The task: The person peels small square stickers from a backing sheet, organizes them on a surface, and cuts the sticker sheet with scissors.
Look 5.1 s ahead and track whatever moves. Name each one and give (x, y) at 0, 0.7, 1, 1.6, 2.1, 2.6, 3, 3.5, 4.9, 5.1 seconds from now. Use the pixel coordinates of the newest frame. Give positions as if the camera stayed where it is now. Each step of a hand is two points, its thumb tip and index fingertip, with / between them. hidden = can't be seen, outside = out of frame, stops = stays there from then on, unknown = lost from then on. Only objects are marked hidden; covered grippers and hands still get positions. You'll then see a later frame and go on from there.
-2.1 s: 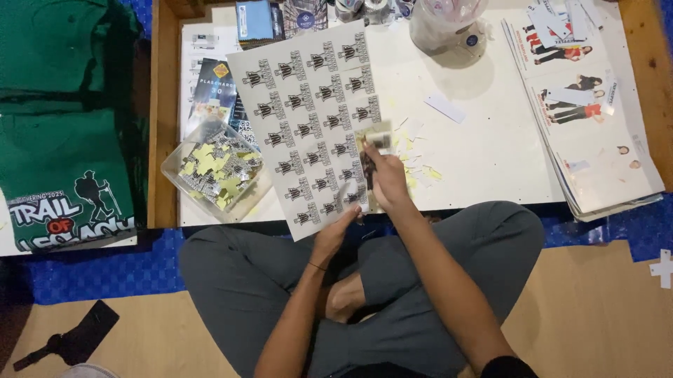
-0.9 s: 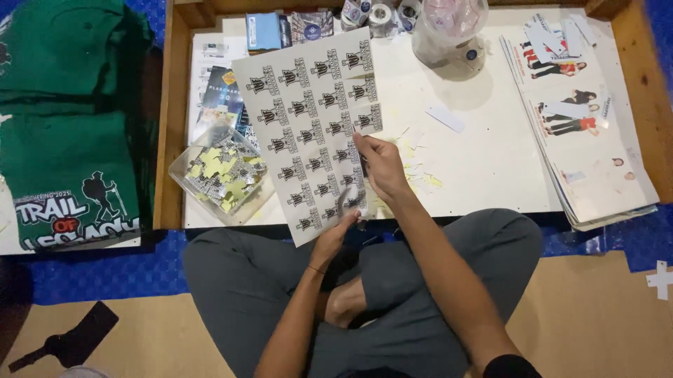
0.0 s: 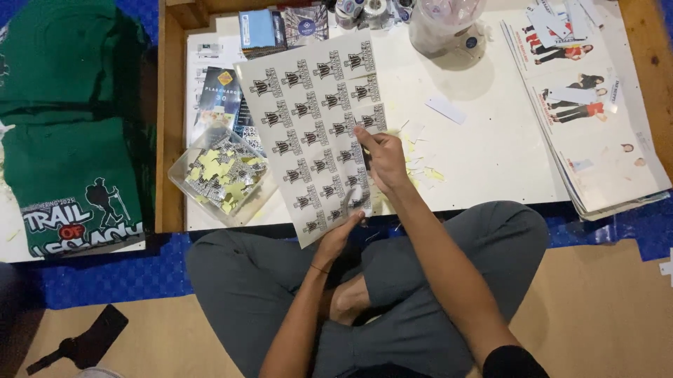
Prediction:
printed sticker sheet: (314, 133) (321, 138) (322, 138) (298, 132) (328, 122) (308, 163) (303, 169) (310, 170) (309, 182) (315, 186)
small black scissors: (365, 153) (369, 153) (370, 153) (369, 158) (363, 161) (356, 164) (354, 171) (356, 162) (353, 171) (355, 172)
small square logo sticker: (371, 120) (376, 122) (377, 122) (374, 147) (377, 141) (381, 133) stops
small square logo sticker: (366, 91) (370, 92) (372, 92) (349, 83) (388, 81) (339, 113) (343, 122) (353, 125) (351, 132) (357, 138)
left hand: (361, 209)/(363, 203) (363, 213)/(362, 209) (364, 216)/(363, 211) (353, 216)/(353, 211) (365, 219)/(350, 204) (306, 200)/(301, 185) (304, 195)/(295, 189) (314, 201)/(305, 190) (313, 203)/(303, 190) (315, 206)/(306, 195)
right hand: (354, 127)/(358, 144) (360, 124)/(364, 143) (357, 117)/(360, 136) (358, 163)/(369, 159) (358, 141)/(360, 144) (342, 172)/(347, 173) (343, 150)/(332, 149) (349, 151)/(340, 152) (338, 153)/(337, 156) (341, 151)/(344, 161)

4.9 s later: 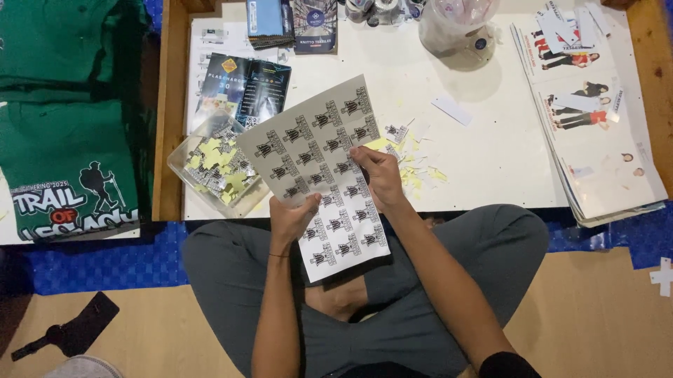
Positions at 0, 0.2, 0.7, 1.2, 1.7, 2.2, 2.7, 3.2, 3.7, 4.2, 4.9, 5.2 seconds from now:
printed sticker sheet: (319, 178) (324, 183) (324, 183) (324, 184) (325, 185) (324, 184) (324, 184) (322, 183) (322, 183) (332, 190) stops
small square logo sticker: (364, 130) (370, 137) (371, 137) (369, 143) (372, 142) (370, 143) (369, 144) (388, 157) hidden hidden hidden hidden
left hand: (320, 199)/(311, 186) (323, 202)/(313, 191) (325, 201)/(317, 193) (324, 204)/(315, 190) (325, 204)/(317, 194) (325, 202)/(317, 194) (324, 200)/(317, 195) (324, 201)/(314, 193) (324, 203)/(315, 193) (329, 203)/(321, 199) stops
right hand: (351, 150)/(349, 154) (354, 149)/(356, 159) (350, 148)/(358, 164) (353, 147)/(355, 156) (351, 146)/(353, 156) (350, 145)/(353, 153) (355, 147)/(355, 152) (358, 146)/(346, 151) (355, 146)/(352, 136) (363, 143)/(357, 143) stops

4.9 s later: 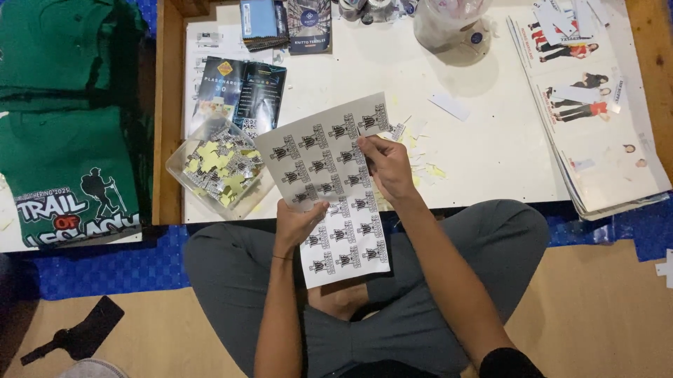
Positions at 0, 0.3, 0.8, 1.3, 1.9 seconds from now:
small black scissors: (369, 163) (370, 163) (376, 157) (374, 154) (377, 149)
right hand: (357, 139)/(352, 141) (358, 136)/(354, 141) (364, 133)/(364, 133) (364, 132)/(365, 128) (364, 128)/(368, 122)

